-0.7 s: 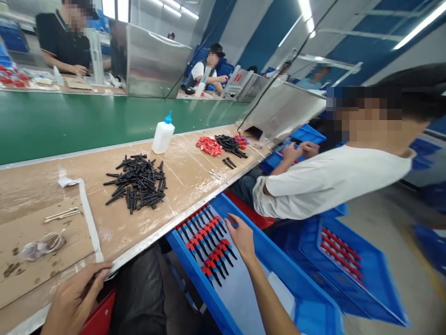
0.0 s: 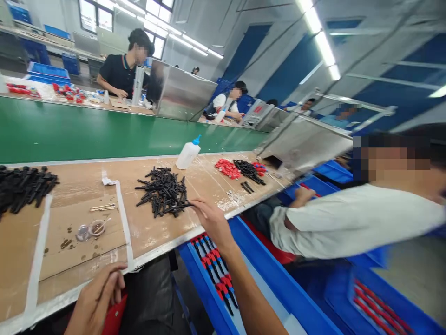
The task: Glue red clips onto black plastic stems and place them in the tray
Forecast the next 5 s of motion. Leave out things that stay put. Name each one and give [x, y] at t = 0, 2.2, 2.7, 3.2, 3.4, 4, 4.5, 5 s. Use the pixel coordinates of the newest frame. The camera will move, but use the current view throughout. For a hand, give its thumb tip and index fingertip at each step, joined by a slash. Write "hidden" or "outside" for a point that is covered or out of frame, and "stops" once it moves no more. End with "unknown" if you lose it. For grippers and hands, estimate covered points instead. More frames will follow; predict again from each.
black plastic stem: hidden hidden [185, 320] [112, 281] [76, 267] [74, 267] [77, 264] [78, 264]

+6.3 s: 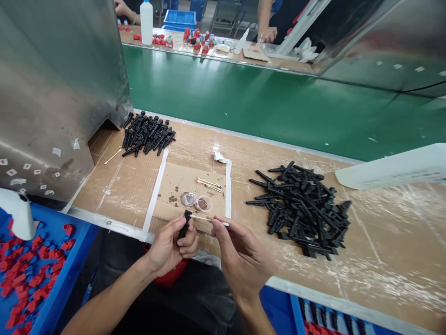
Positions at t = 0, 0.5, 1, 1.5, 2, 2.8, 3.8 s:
black plastic stem: [184, 226] [184, 226] [184, 226] [184, 225] [184, 226] [183, 227] [198, 256]
cotton swab: [209, 221] [207, 219] [207, 220] [206, 220] [206, 221] [211, 207] [211, 207]
crumpled white tissue: [220, 158] [220, 158] [220, 158] [220, 158] [220, 158] [217, 153] [215, 238]
right hand: [215, 226]/[215, 219] [212, 226]/[210, 218] [211, 226]/[210, 219] [211, 226]/[211, 220] [210, 227]/[210, 220] [223, 157]/[219, 154] [214, 250]/[217, 241]

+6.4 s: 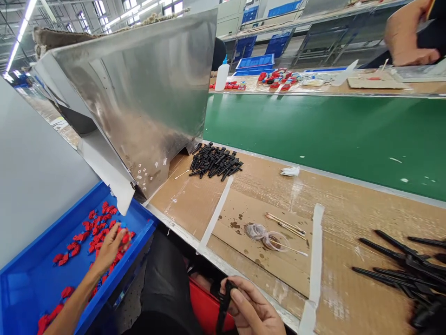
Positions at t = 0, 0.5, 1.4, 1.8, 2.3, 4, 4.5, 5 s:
black plastic stem: hidden [286, 311] [262, 296] [251, 319] [260, 311] hidden hidden hidden
red and blue clip: hidden [236, 255] [258, 271] [273, 300] [303, 320] hidden hidden hidden
left hand: [128, 229]/[130, 231] [226, 249]/[245, 251] [251, 265]/[253, 281] [278, 293]/[263, 313] outside/[301, 323] unknown

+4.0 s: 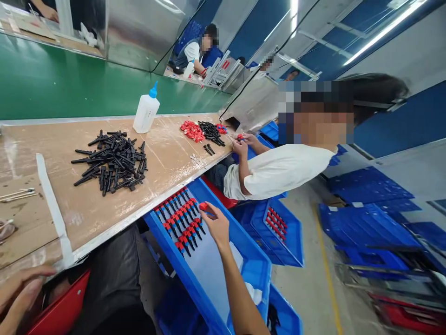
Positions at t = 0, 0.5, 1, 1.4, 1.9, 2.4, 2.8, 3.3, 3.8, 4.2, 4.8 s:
black plastic stem: [211, 218] [210, 228] [209, 224] [189, 223] hidden hidden hidden hidden hidden hidden hidden
cotton swab: [3, 237] [3, 237] [3, 237] [3, 237] [3, 237] [3, 237] [3, 237] [3, 237] [3, 237] [3, 237] outside
red and blue clip: [204, 207] [205, 219] [205, 218] [184, 213] hidden hidden hidden hidden hidden hidden hidden
black plastic stem: hidden hidden hidden hidden hidden hidden hidden [74, 191] [73, 192] outside outside
right hand: [201, 209]/[204, 203] [203, 218]/[204, 215] [202, 208]/[203, 206] [142, 186]/[145, 174] [110, 170]/[118, 163] [0, 247]/[16, 223] [49, 221]/[70, 197] [77, 197]/[62, 192] [82, 195]/[84, 186] [21, 303]/[20, 285] outside

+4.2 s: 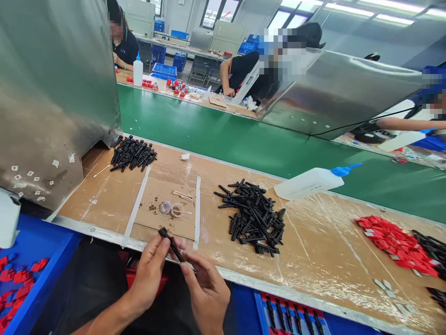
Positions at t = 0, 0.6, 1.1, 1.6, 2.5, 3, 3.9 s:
cotton swab: [184, 212] [184, 208] [188, 207] [191, 210] [188, 221] [178, 227] [176, 230]
black plastic stem: [172, 245] [158, 231] stops
left hand: [169, 237]/[177, 241] [159, 225]/[166, 235] stops
right hand: [186, 261]/[190, 250] [184, 209]/[183, 205] [191, 210]/[189, 206] [195, 211]/[195, 208] [191, 223]/[192, 218] [181, 233]/[181, 224] [180, 235]/[177, 226]

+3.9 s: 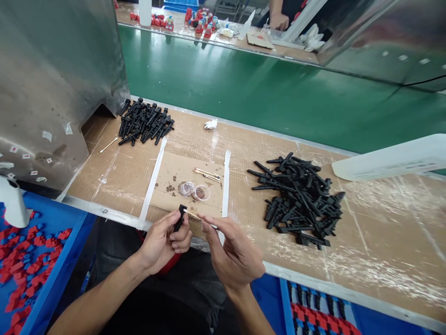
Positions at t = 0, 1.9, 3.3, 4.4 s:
cotton swab: [201, 220] [209, 192] stops
black plastic stem: [180, 219] [180, 273] [190, 250] [191, 268]
red and blue clip: hidden hidden [185, 235] [218, 260]
left hand: [179, 211]/[188, 224] [58, 247]/[67, 240] [187, 236]/[199, 227] [205, 280]/[217, 241]
right hand: [205, 225]/[205, 218] [188, 260]/[182, 245] [187, 253]/[192, 241] [209, 284]/[218, 240]

